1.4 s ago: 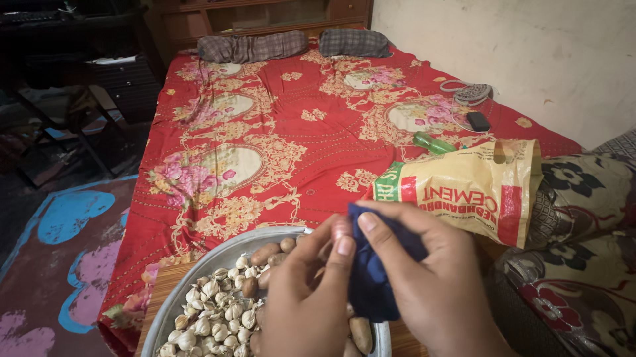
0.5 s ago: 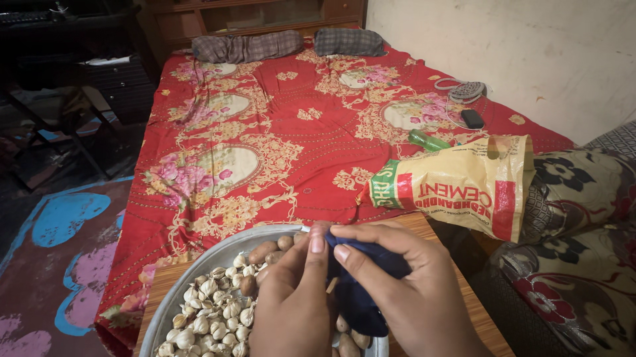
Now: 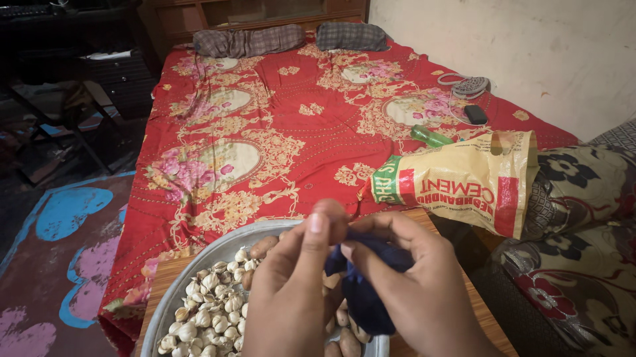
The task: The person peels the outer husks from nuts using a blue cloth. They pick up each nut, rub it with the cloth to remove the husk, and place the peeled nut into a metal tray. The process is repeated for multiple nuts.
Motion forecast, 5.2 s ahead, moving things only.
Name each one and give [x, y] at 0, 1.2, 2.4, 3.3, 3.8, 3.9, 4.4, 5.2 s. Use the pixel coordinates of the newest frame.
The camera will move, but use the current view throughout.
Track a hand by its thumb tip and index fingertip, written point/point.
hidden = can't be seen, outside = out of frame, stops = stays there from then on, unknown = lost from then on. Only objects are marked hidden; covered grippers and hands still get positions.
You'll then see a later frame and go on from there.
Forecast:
blue cloth: [368, 288] [383, 309] [386, 325] [405, 257] [408, 249] [425, 242] [356, 229] [275, 229]
small red onion: [329, 219] [371, 245] hidden [401, 189] [387, 182] [397, 193] [309, 186] [242, 205]
left hand: [315, 220]/[336, 224] [377, 257]/[360, 236] [403, 288]/[411, 272] [417, 203]/[392, 179] [399, 203]/[363, 182] [412, 208]/[382, 180] [315, 192]/[297, 178] [241, 202]/[257, 188]
right hand: [354, 252]/[353, 238] [392, 227]/[375, 243] [388, 250]/[383, 267] [405, 162]/[402, 183] [417, 142]/[377, 145] [447, 139]/[382, 161] [362, 183]/[347, 177] [266, 220]/[259, 204]

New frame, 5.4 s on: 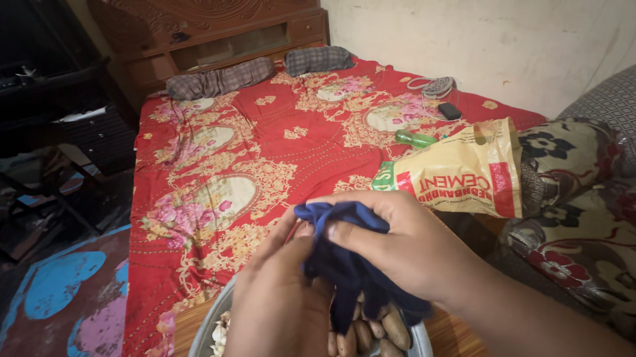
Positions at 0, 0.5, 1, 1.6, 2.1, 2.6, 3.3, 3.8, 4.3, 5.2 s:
blue cloth: [350, 263] [374, 263] [382, 274] [404, 264] [407, 272] [387, 267] [403, 271] [407, 256] [383, 313] [387, 316]
small red onion: [302, 231] [319, 222] [330, 239] [354, 243] [366, 249] hidden hidden hidden [317, 288] [326, 294]
left hand: [299, 241]/[301, 220] [323, 228]/[316, 207] [345, 258]/[330, 225] [361, 263]/[344, 239] [369, 258]/[372, 241] [354, 269]/[353, 250] [381, 283]/[379, 262] [365, 273]/[359, 263] [314, 283]/[320, 270] [307, 294]/[324, 284]
right hand: [332, 230]/[313, 216] [352, 209]/[335, 212] [354, 218]/[339, 226] [381, 215]/[376, 211] [381, 219]/[379, 216] [371, 236]/[354, 225] [358, 243]/[373, 250] [371, 211]/[383, 236] [376, 253]/[355, 266] [360, 286]/[348, 278]

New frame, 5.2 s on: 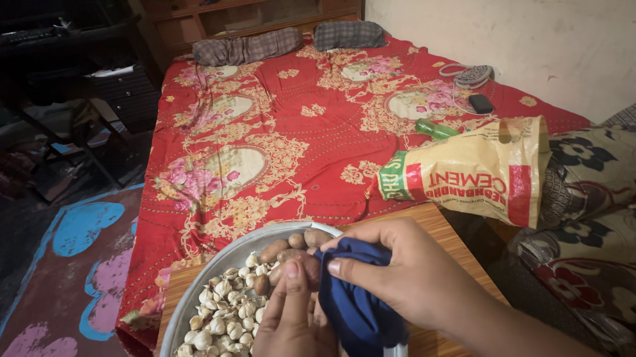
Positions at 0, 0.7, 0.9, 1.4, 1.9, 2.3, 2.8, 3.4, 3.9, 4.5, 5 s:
blue cloth: [358, 299] [354, 299] [358, 303] [350, 310] [352, 313] [339, 319] [352, 308] [355, 311] [345, 297] [319, 321] [339, 329]
small red onion: [306, 271] [310, 277] [311, 272] [308, 305] [310, 296] [292, 297] [306, 286] [310, 289] hidden hidden hidden
left hand: [287, 268]/[306, 261] [316, 274]/[312, 258] [315, 273]/[302, 252] [317, 300]/[313, 272] [312, 292]/[297, 295] [287, 289]/[279, 290] [297, 290]/[311, 280] [296, 283]/[314, 283] [298, 294]/[332, 293] [292, 309]/[312, 299] [309, 317]/[318, 292]
right hand: [335, 267]/[326, 258] [333, 258]/[332, 256] [334, 254]/[328, 258] [317, 268]/[309, 273] [323, 259]/[305, 263] [310, 279]/[307, 261] [325, 264]/[318, 268] [326, 271]/[324, 269] [324, 308]/[323, 282] [316, 321]/[300, 285] [327, 317]/[316, 302]

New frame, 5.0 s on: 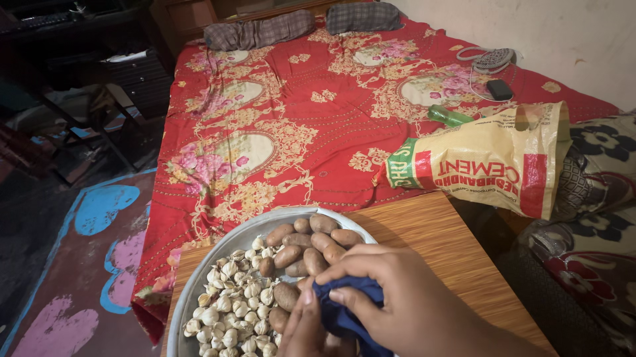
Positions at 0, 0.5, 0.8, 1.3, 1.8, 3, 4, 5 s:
blue cloth: [346, 312] [347, 302] [334, 298] [347, 295] [348, 292] [368, 303] [357, 301] [375, 304]
small red onion: hidden hidden hidden hidden [307, 269] [320, 268] [317, 281] [333, 291]
left hand: [316, 299]/[325, 275] [308, 274]/[309, 264] [305, 280]/[315, 267] [310, 273]/[325, 270] [281, 277]/[302, 272] [325, 265]/[312, 255] [307, 268]/[317, 274] [320, 269]/[333, 274]
right hand: [335, 300]/[323, 285] [335, 271]/[331, 258] [326, 277]/[313, 261] [344, 268]/[334, 247] [337, 277]/[327, 245] [347, 262]/[332, 258] [343, 275]/[331, 273] [360, 274]/[345, 268]

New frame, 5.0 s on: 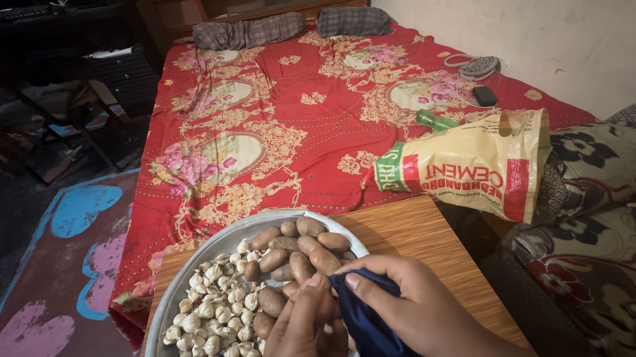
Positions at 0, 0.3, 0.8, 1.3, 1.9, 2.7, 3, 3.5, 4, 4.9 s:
blue cloth: [368, 315] [376, 318] [370, 307] [380, 303] [374, 312] [364, 314] [365, 312] [367, 307] [370, 303] [351, 289]
small red onion: [324, 300] [330, 295] [340, 299] [349, 303] [323, 289] [303, 281] [291, 284] [319, 280] [322, 282] [315, 277]
left hand: [311, 278]/[324, 283] [313, 273]/[331, 289] [320, 283]/[325, 277] [343, 286]/[337, 291] [303, 280]/[312, 277] [274, 273]/[300, 274] [259, 273]/[292, 271] [311, 281]/[318, 280] [322, 284]/[323, 280] [309, 290]/[318, 282]
right hand: [352, 284]/[336, 278] [353, 283]/[340, 277] [344, 296]/[334, 289] [352, 277]/[351, 272] [347, 296]/[343, 284] [346, 289]/[334, 275] [347, 278]/[329, 267] [351, 269]/[336, 260] [355, 261]/[339, 253] [336, 281]/[325, 256]

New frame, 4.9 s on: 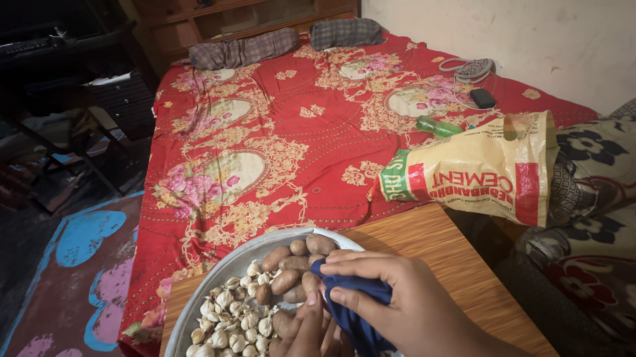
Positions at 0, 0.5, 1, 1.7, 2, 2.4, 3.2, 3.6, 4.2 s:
blue cloth: [355, 307] [357, 309] [361, 320] [359, 325] [359, 329] [362, 324] [361, 326] [362, 329] [347, 322]
small red onion: [321, 293] [324, 296] [325, 295] [320, 293] [321, 297] [325, 306] [328, 313] [325, 318] [313, 324]
left hand: [315, 306]/[324, 297] [316, 306]/[325, 296] [313, 322]/[320, 308] [303, 306]/[313, 292] [301, 307]/[288, 290] [310, 305]/[310, 297] [311, 306]/[324, 299] [306, 305]/[326, 300] [294, 312]/[318, 306]
right hand: [339, 299]/[327, 273] [334, 307]/[321, 286] [341, 311]/[325, 279] [343, 317]/[326, 277] [339, 316]/[328, 280] [339, 302]/[326, 286] [342, 308]/[327, 291] [340, 303]/[325, 294] [334, 341]/[319, 304]

